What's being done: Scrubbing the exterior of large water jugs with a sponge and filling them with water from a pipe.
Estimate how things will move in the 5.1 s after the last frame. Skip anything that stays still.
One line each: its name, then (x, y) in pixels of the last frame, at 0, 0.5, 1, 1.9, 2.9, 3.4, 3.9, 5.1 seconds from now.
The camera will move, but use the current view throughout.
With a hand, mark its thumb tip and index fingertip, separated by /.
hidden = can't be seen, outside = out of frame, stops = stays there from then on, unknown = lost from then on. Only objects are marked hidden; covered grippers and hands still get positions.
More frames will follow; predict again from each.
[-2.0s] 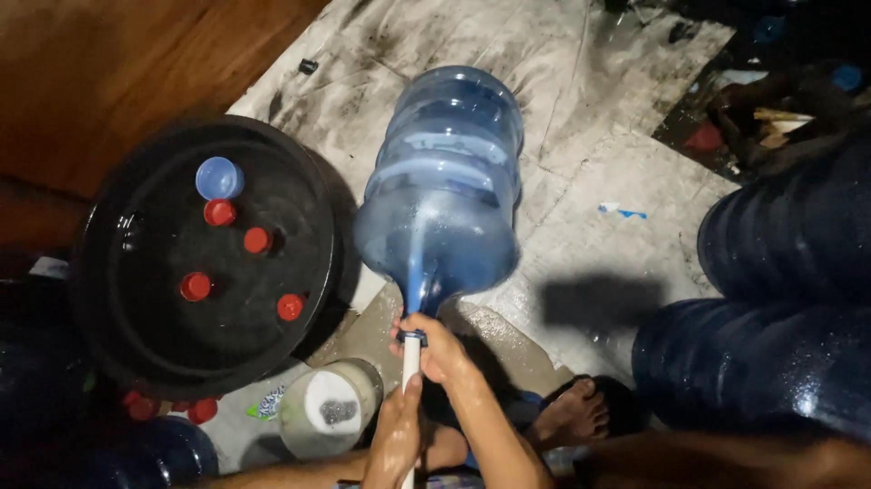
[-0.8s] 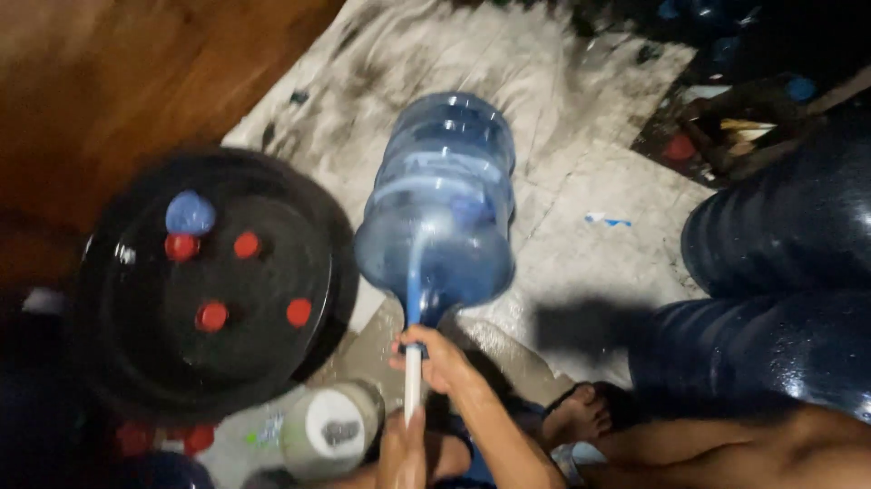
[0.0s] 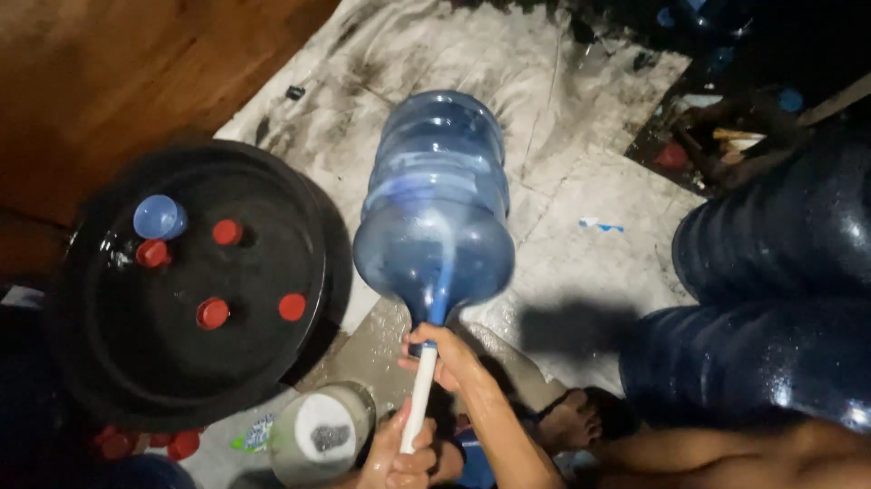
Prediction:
translucent blue water jug: (435, 208) (437, 214) (428, 216) (434, 218) (438, 215) (438, 211) (463, 209) (477, 212)
long white pipe brush: (429, 350) (428, 355) (410, 366) (415, 371) (410, 376) (425, 361) (430, 362) (444, 347)
left hand: (407, 400)/(410, 439) (394, 403)/(408, 437) (401, 415)/(403, 414) (416, 430)/(401, 421) (393, 436)/(412, 478) (410, 403)/(412, 443) (430, 400)/(413, 415) (412, 411)/(421, 440)
right hand: (414, 335)/(408, 336) (413, 342)/(409, 344) (406, 346)/(398, 350) (406, 352)/(400, 354) (410, 349)/(400, 353) (412, 349)/(404, 350) (431, 348)/(417, 338) (435, 323)/(427, 324)

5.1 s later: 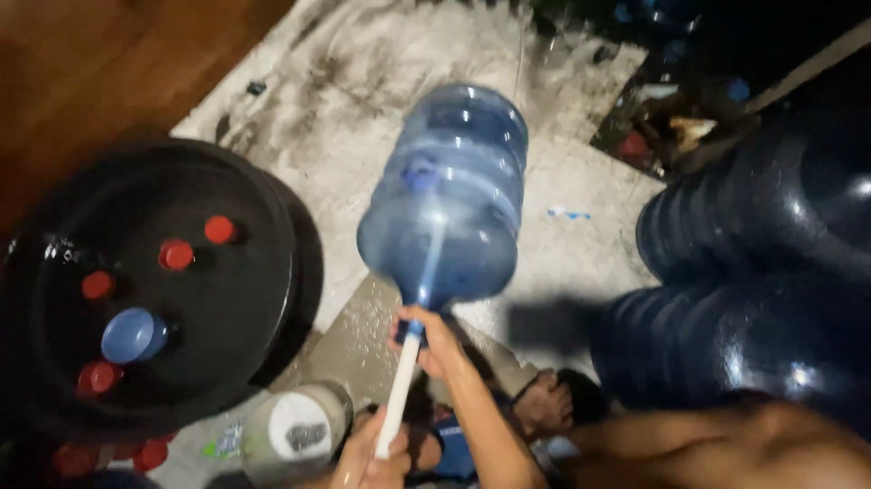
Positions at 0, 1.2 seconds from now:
translucent blue water jug: (446, 201) (426, 197)
long white pipe brush: (412, 340) (392, 349)
left hand: (379, 406)/(389, 435) (388, 392)/(389, 400)

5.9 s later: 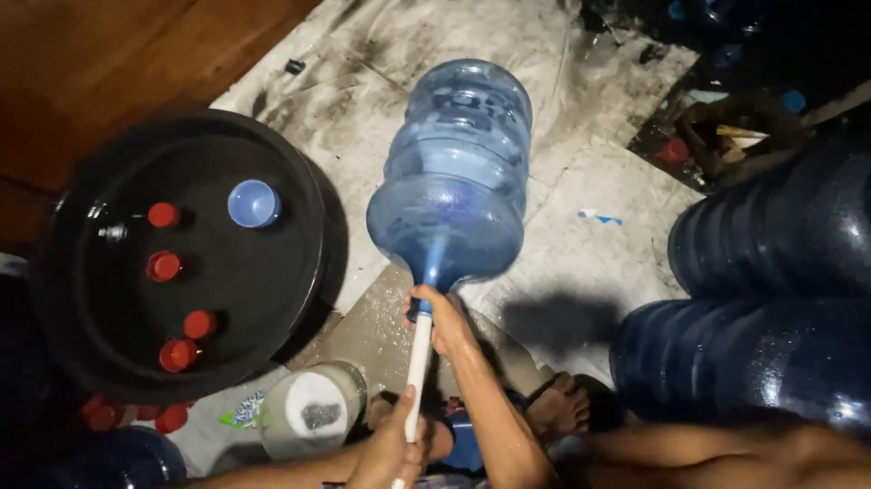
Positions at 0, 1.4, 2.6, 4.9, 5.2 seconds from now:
translucent blue water jug: (452, 181) (458, 176) (455, 179) (492, 195) (487, 192)
long white pipe brush: (421, 346) (408, 333) (427, 332) (455, 346) (439, 335)
left hand: (406, 400)/(398, 426) (400, 390)/(381, 409) (410, 358)/(418, 393) (438, 380)/(448, 403) (428, 344)/(438, 369)
right hand: (419, 294)/(413, 295) (412, 298)/(411, 302) (417, 293)/(417, 300) (456, 305)/(442, 289) (442, 306)/(432, 289)

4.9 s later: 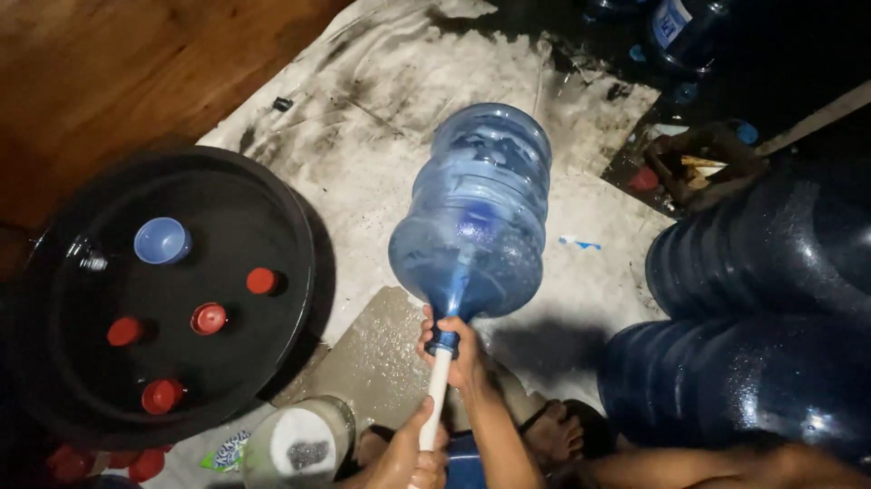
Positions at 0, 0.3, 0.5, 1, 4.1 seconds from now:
translucent blue water jug: (475, 217) (470, 214) (463, 211) (468, 205) (453, 202)
long white pipe brush: (441, 367) (425, 356) (425, 351) (417, 343) (414, 354)
left hand: (424, 403)/(435, 427) (414, 366)/(424, 391) (416, 400)/(397, 382) (414, 381)/(397, 372) (426, 390)/(401, 368)
right hand: (441, 325)/(427, 310) (427, 327)/(417, 311) (423, 329)/(412, 314) (420, 322)/(409, 307) (405, 316)/(406, 322)

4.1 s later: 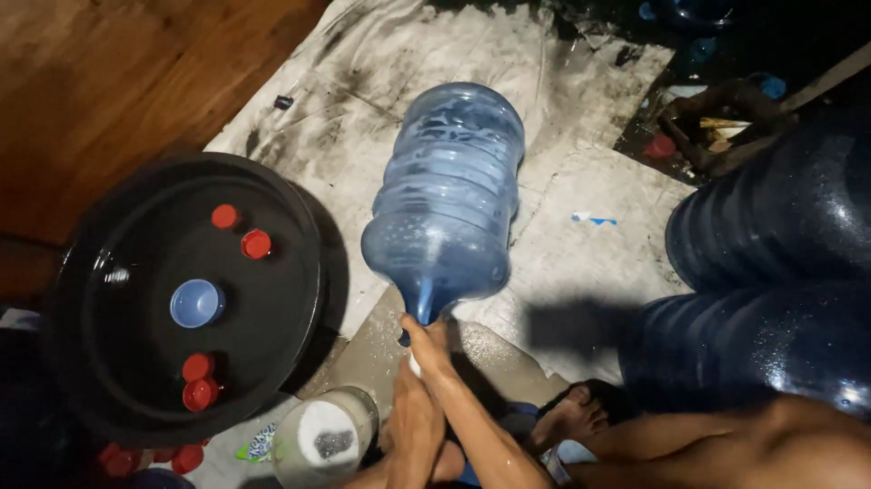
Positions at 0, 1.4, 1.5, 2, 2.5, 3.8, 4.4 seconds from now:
translucent blue water jug: (445, 201) (433, 196) (435, 197) (425, 197) (411, 208) (425, 222) (444, 217)
long white pipe brush: (418, 356) (415, 358) (411, 367) (402, 366) (400, 397) (409, 412) (97, 266)
left hand: (431, 391)/(406, 370) (424, 428)/(409, 411) (424, 371)/(419, 373) (408, 412)/(382, 382) (383, 412)/(394, 449) (391, 423)/(398, 465) (303, 233)/(298, 259)
right hand: (405, 319)/(407, 325) (407, 274)/(403, 283) (412, 267)/(402, 278) (400, 281)/(394, 287) (390, 323)/(389, 333) (400, 337)/(400, 337) (410, 190)/(398, 206)

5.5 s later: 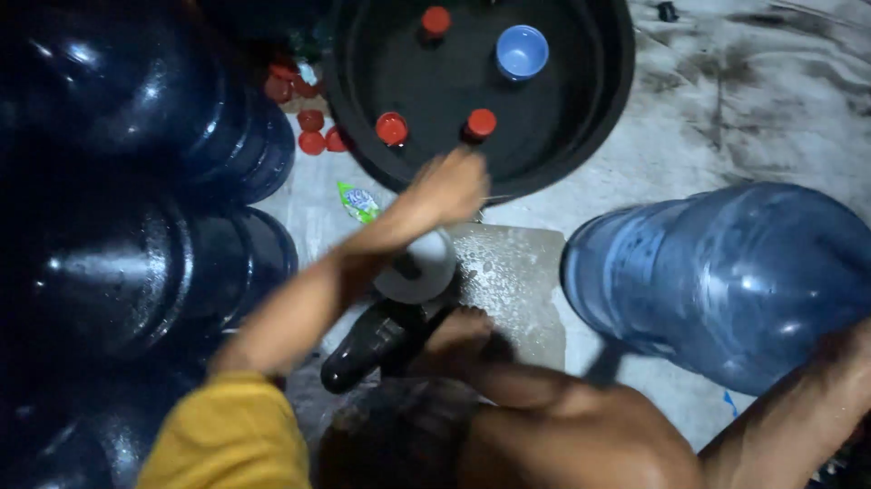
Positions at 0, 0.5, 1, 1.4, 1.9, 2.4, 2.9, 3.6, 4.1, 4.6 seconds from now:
translucent blue water jug: (728, 283) (767, 264) (867, 292) (824, 307) (844, 320) (840, 310) (835, 300) (805, 289) (814, 257) (790, 268)
yellow and gray sponge: (406, 266) (419, 246) (532, 246) (480, 209) (868, 215) (763, 261) (764, 320) (824, 268) (834, 315) (798, 272)
left hand: (483, 203)/(477, 202) (416, 273)/(413, 263) (540, 374)/(524, 333) (465, 211)/(477, 204) (788, 224)/(756, 222) (717, 280)/(717, 259) (708, 317)/(722, 284) (744, 294)/(762, 262) (753, 290)/(776, 267) (754, 278)/(751, 258)
right hand: (787, 228)/(845, 212) outside outside outside outside outside (864, 269)/outside (833, 255)/outside (852, 214)/outside (870, 206)/outside

